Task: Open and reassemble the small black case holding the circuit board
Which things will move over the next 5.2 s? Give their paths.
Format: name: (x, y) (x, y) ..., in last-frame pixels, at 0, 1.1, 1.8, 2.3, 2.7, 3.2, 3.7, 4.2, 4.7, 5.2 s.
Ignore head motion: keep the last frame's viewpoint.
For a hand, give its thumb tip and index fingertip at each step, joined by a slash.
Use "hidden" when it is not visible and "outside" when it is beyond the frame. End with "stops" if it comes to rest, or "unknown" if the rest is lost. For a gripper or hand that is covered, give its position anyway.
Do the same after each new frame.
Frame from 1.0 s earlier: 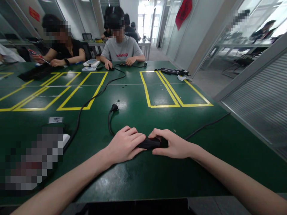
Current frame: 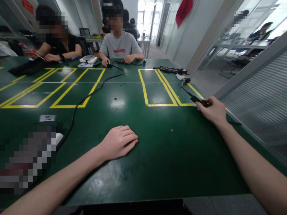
black plastic case lid: (200, 101) (203, 104) (200, 103) (199, 103) (161, 115) (140, 131) (138, 125) stops
black plastic case base: (200, 103) (197, 107) (196, 107) (196, 107) (159, 124) (140, 155) (141, 146) stops
circuit board with power cord: hidden (197, 104) (200, 103) (198, 104) (164, 119) (142, 141) (140, 139) (140, 138) (139, 133) (139, 132)
left hand: (138, 141)/(138, 141) (138, 143)/(139, 141) (138, 143)/(140, 141) (138, 143)/(140, 141) (138, 142)/(140, 139) (139, 147)/(141, 138) (139, 150)/(139, 133) (137, 143)/(139, 133) (131, 133)/(136, 130) (130, 133)/(133, 129)
right hand: (196, 104)/(201, 104) (204, 103)/(205, 101) (198, 102)/(200, 100) (193, 106)/(197, 106) (160, 123)/(159, 119) (140, 145)/(137, 136) (141, 142)/(139, 136) (141, 144)/(136, 134) (144, 137)/(138, 130) (146, 135)/(141, 127)

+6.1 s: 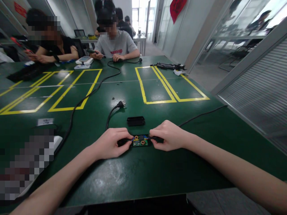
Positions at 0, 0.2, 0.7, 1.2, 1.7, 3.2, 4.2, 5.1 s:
black plastic case lid: (136, 121) (136, 121) (136, 121) (136, 121) (136, 121) (138, 138) (138, 135) (138, 133)
black plastic case base: (141, 145) (141, 145) (141, 144) (141, 144) (139, 139) (139, 142) (139, 139) (139, 137)
circuit board with power cord: (140, 141) (140, 141) (141, 140) (141, 140) (140, 135) hidden hidden hidden
left hand: (131, 142)/(134, 143) (131, 141)/(132, 143) (131, 139)/(133, 142) (131, 138)/(127, 144) (129, 135)/(127, 140) (136, 144)/(137, 139) (137, 140)/(136, 136) (137, 140)/(137, 131)
right hand: (152, 140)/(155, 141) (150, 139)/(156, 142) (149, 135)/(157, 140) (147, 134)/(154, 139) (146, 129)/(150, 131) (146, 143)/(144, 140) (140, 141)/(138, 132) (141, 139)/(137, 130)

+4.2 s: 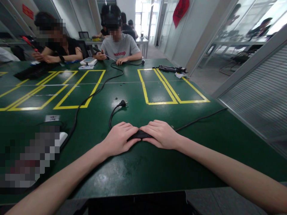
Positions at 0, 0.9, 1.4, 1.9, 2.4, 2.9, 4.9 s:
black plastic case lid: (141, 133) (141, 131) (141, 132) (141, 132) (139, 136) (166, 99) (195, 97)
black plastic case base: (141, 137) (141, 136) (141, 136) (141, 137) (138, 141) (166, 102) (191, 102)
left hand: (139, 139)/(138, 135) (139, 138)/(139, 130) (140, 138)/(138, 133) (140, 140)/(140, 128) (138, 141)/(139, 132) (138, 136)/(143, 129) (139, 137)/(141, 135)
right hand: (142, 139)/(140, 132) (143, 138)/(139, 129) (143, 137)/(140, 131) (143, 135)/(140, 130) (144, 144)/(137, 135) (166, 102)/(164, 99) (194, 95)/(201, 90)

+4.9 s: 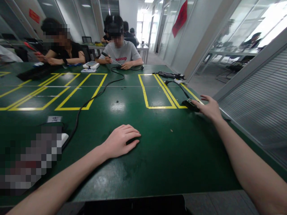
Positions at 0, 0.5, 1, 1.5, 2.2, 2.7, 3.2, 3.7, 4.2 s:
black plastic case lid: (194, 103) (190, 103) (143, 131) (143, 131) (143, 125) stops
black plastic case base: (190, 107) (188, 106) (147, 148) (147, 152) (145, 146) stops
circuit board with power cord: (192, 104) (190, 104) (147, 141) (147, 143) (144, 140) (144, 135) (147, 134) (147, 137) (146, 144)
left hand: (139, 140)/(141, 138) (139, 140)/(141, 138) (142, 144)/(142, 137) (141, 149)/(142, 139) (140, 146)/(143, 134) (139, 137)/(141, 131) (134, 134)/(135, 134) (131, 136)/(134, 137) (130, 144)/(132, 146)
right hand: (192, 100)/(199, 96) (185, 106)/(189, 105) (147, 146)/(142, 139) (146, 148)/(142, 141) (145, 144)/(141, 136) (145, 140)/(142, 133) (153, 135)/(153, 134) (154, 134)/(158, 137) (153, 143)/(161, 145)

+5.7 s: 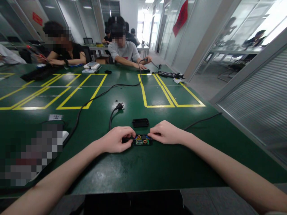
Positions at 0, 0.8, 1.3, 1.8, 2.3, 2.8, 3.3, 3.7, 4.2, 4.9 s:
black plastic case lid: (141, 123) (141, 123) (140, 124) (141, 130) (141, 130) (142, 133) (143, 135) (143, 137) (143, 135) (147, 137)
black plastic case base: (143, 144) (141, 142) (141, 138) (140, 137) (140, 138) (141, 138) (142, 135) (142, 136) (143, 135) (145, 139)
circuit board with power cord: (142, 140) (141, 138) (141, 133) (140, 133) (141, 134) (141, 134) hidden hidden hidden hidden
left hand: (131, 140)/(134, 140) (134, 143)/(132, 141) (136, 137)/(132, 134) (138, 140)/(138, 118) (138, 140)/(139, 118) (138, 139)/(138, 127) (138, 135)/(137, 130) (141, 137)/(140, 130) (142, 136)/(140, 129) (139, 135)/(144, 126)
right hand: (148, 135)/(157, 140) (144, 130)/(150, 135) (143, 122)/(146, 123) (144, 125)/(145, 121) (145, 127)/(144, 121) (146, 132)/(145, 126) (143, 136)/(142, 131) (142, 136)/(143, 133) (143, 135)/(142, 129) (144, 128)/(147, 138)

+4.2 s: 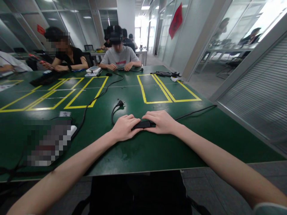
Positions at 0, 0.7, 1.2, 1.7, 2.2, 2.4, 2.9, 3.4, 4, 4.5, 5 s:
black plastic case lid: (143, 124) (146, 125) (143, 126) (146, 123) (142, 123) (141, 124) (145, 127) (177, 86) (186, 98) (187, 96) (190, 97)
black plastic case base: (143, 127) (146, 129) (143, 130) (146, 126) (142, 126) (141, 127) (145, 130) (176, 89) (185, 101) stops
left hand: (143, 128)/(141, 123) (140, 128)/(144, 120) (140, 122)/(142, 123) (139, 127)/(144, 119) (141, 128)/(141, 121) (141, 128)/(140, 121) (143, 131)/(142, 125) (138, 126)/(143, 120) (139, 128)/(144, 125) stops
right hand: (143, 128)/(143, 123) (145, 119)/(147, 130) (142, 123)/(140, 126) (143, 115)/(150, 125) (142, 128)/(142, 122) (142, 128)/(141, 122) (143, 130)/(146, 126) (173, 87)/(181, 91) (182, 100)/(186, 99) (188, 95)/(189, 98) (184, 97)/(188, 98)

